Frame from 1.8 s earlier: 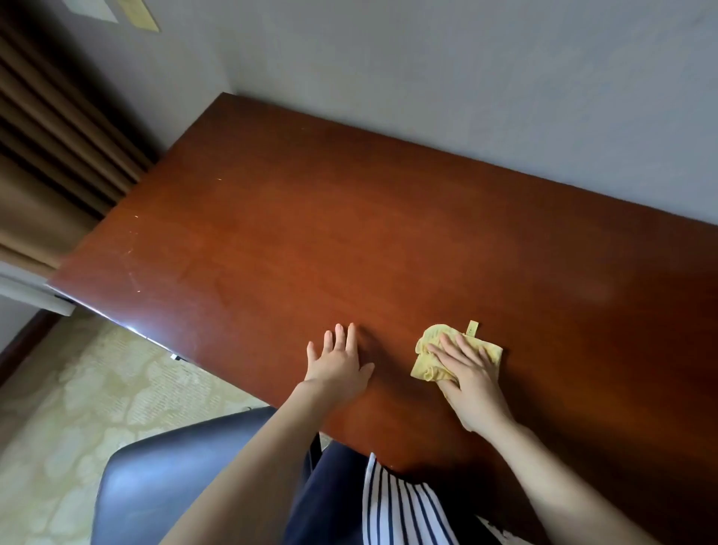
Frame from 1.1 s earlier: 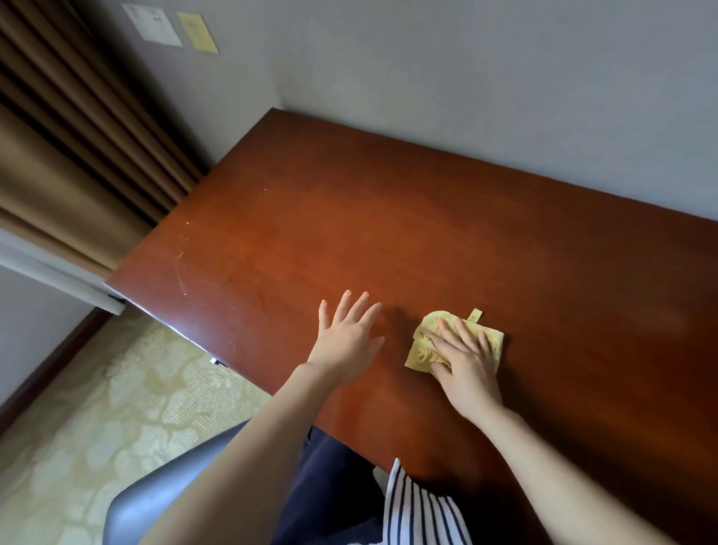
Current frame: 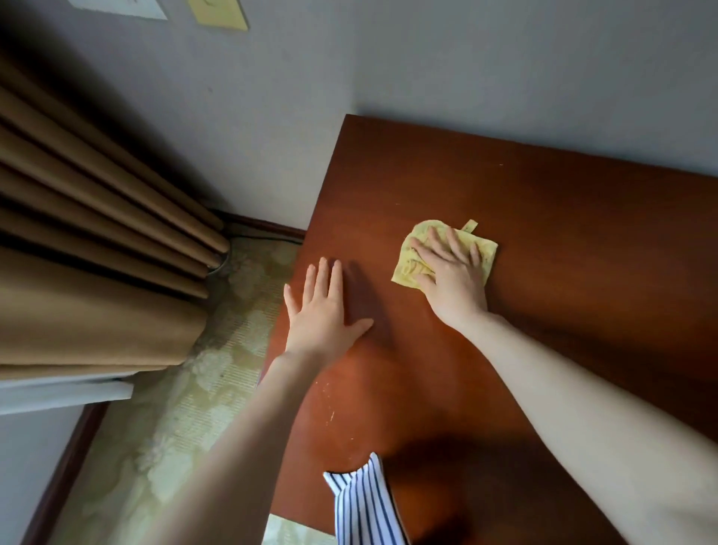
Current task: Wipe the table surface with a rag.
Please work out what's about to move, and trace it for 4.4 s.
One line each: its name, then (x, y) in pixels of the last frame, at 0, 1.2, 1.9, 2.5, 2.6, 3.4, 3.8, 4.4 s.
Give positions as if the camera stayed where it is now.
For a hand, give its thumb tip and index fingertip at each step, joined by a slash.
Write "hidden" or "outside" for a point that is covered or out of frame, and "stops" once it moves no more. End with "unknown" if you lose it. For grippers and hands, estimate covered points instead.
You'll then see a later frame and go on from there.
yellow rag: (444, 255) (481, 212) (388, 254) (422, 305) (451, 295) (489, 158) (407, 201) (511, 215)
left hand: (370, 314)/(334, 256) (377, 320)/(324, 243) (378, 319)/(324, 244) (370, 293)/(345, 209) (379, 280)/(350, 198) (386, 274)/(342, 192) (385, 278)/(346, 188) (386, 284)/(346, 186)
right hand: (415, 267)/(413, 232) (452, 220)/(466, 185) (367, 277)/(353, 241) (397, 319)/(402, 278) (422, 309)/(432, 268) (459, 168)/(464, 137) (387, 221)/(380, 187) (487, 231)/(490, 196)

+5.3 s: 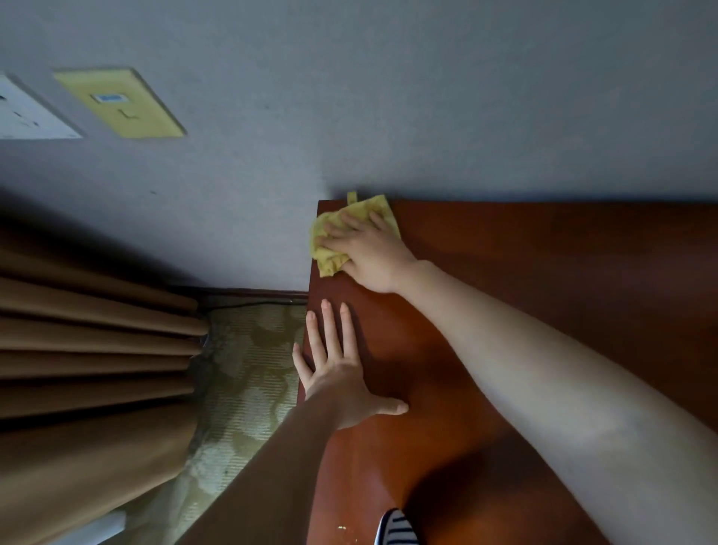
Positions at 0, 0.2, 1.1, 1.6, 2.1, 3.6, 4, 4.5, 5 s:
yellow rag: (352, 234) (373, 271) (524, 230) (433, 289) (412, 488) (347, 404) outside outside (581, 488)
left hand: (411, 411)/(339, 301) (410, 410)/(337, 302) (414, 410)/(342, 301) (401, 418)/(347, 307) outside/(314, 426) outside/(303, 477) outside outside outside
right hand: (336, 256)/(314, 234) (357, 298)/(338, 270) (492, 240)/(495, 207) (407, 314)/(392, 277) (396, 521)/(362, 475) (337, 434)/(307, 402) outside outside (537, 498)/(538, 448)

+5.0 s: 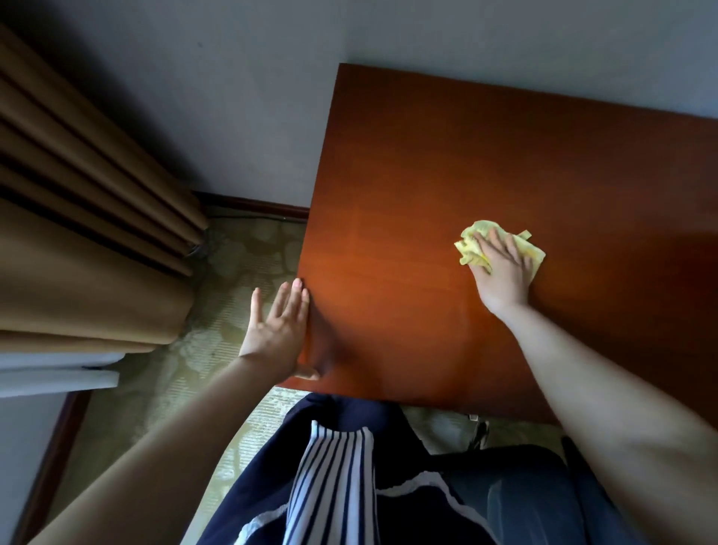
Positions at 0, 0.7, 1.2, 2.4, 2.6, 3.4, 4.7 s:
yellow rag: (499, 251) (361, 290) (369, 374) (338, 300) (311, 335) (536, 396) (411, 381)
left hand: (321, 373)/(301, 284) (306, 374)/(300, 284) (295, 383)/(299, 284) (257, 356)/(254, 318) (272, 339)/(274, 298) (319, 355)/(316, 301) (322, 340)/(321, 300)
right hand: (471, 261)/(476, 232) (332, 306)/(333, 272) (355, 398)/(345, 353) (311, 320)/(305, 285) (289, 361)/(272, 331) (513, 400)/(520, 363) (406, 423)/(384, 381)

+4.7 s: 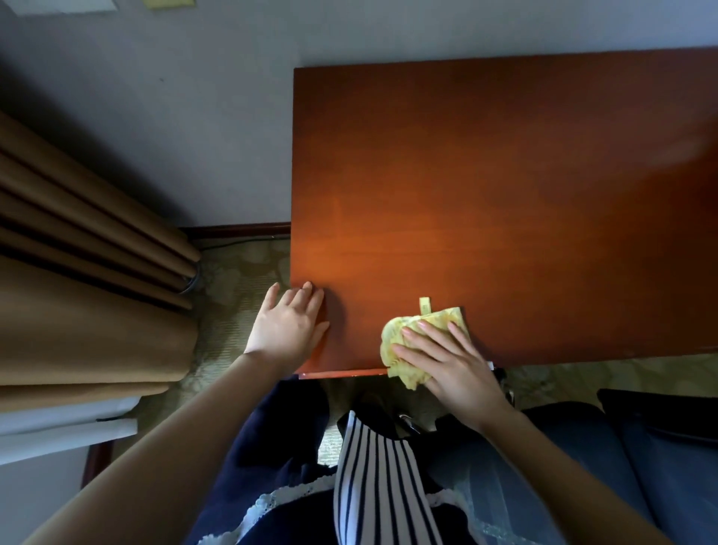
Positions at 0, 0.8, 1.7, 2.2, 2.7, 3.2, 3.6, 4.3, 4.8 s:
yellow rag: (422, 343) (376, 207) (376, 227) (396, 154) (331, 98) (373, 152) (444, 96) (324, 103) (410, 159)
left hand: (327, 319)/(319, 283) (282, 247)/(278, 215) (327, 238)/(294, 192) (351, 239)/(313, 166) (352, 240)/(311, 163) (350, 238)/(311, 163) (352, 235)/(315, 158) (349, 236)/(309, 158) (348, 239)/(311, 165)
right hand: (425, 385)/(395, 347) (356, 210)/(360, 177) (382, 266)/(355, 237) (395, 184)/(374, 154) (307, 115)/(303, 95) (370, 181)/(354, 156) (429, 115)/(424, 96) (308, 126)/(293, 106) (398, 190)/(386, 160)

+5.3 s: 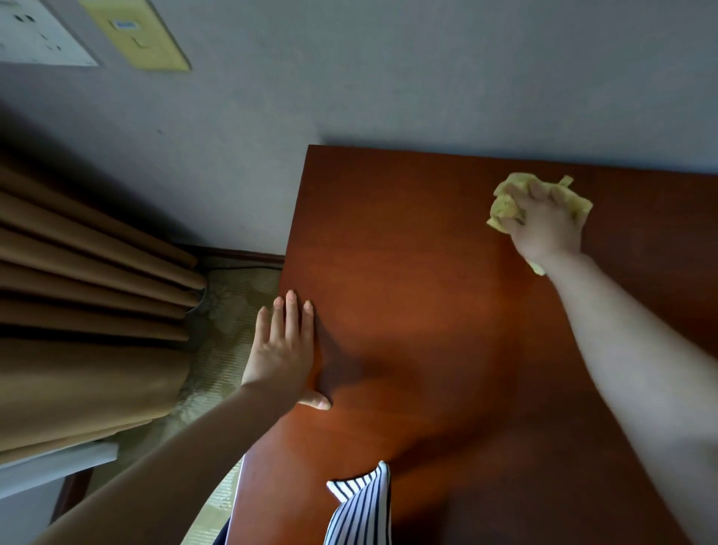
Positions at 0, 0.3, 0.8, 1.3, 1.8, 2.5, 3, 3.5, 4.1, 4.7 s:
yellow rag: (538, 211) (475, 177) (349, 267) (469, 338) (577, 288) (394, 466) outside (615, 464) (522, 522) outside
left hand: (332, 400)/(303, 294) (332, 398)/(303, 295) (329, 399)/(300, 294) (330, 402)/(301, 296) (331, 399)/(301, 296) (329, 436)/(333, 341) outside/(351, 433) outside/(352, 433) outside/(324, 465) (234, 505)/(281, 479)
right hand: (503, 217)/(507, 188) (438, 184)/(439, 160) (318, 296)/(306, 265) (448, 369)/(438, 323) (533, 287)/(551, 255) (350, 484)/(359, 434) outside/(395, 537) (578, 477)/(583, 432) (471, 516)/(492, 472) outside/(237, 540)

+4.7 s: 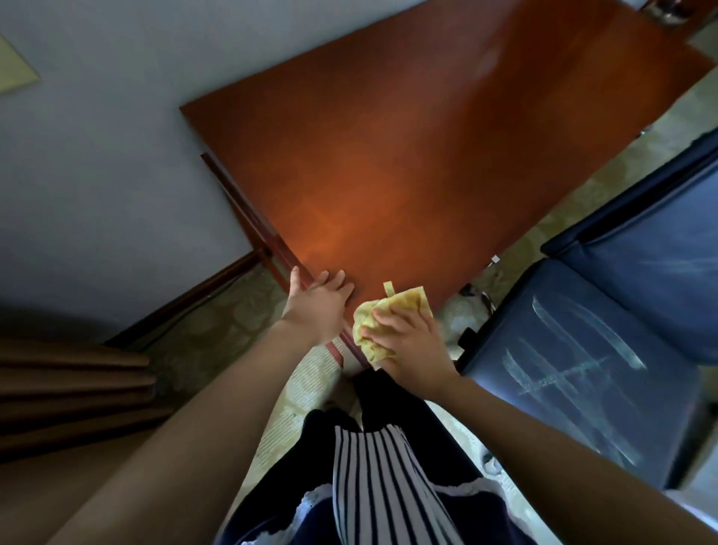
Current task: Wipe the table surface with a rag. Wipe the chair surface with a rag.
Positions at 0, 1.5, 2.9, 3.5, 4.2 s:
yellow rag: (392, 324) (558, 180) outside outside outside
left hand: (341, 303)/(352, 274) (472, 193)/(469, 174) outside outside outside
right hand: (375, 356)/(359, 327) (571, 161)/(558, 162) outside outside outside

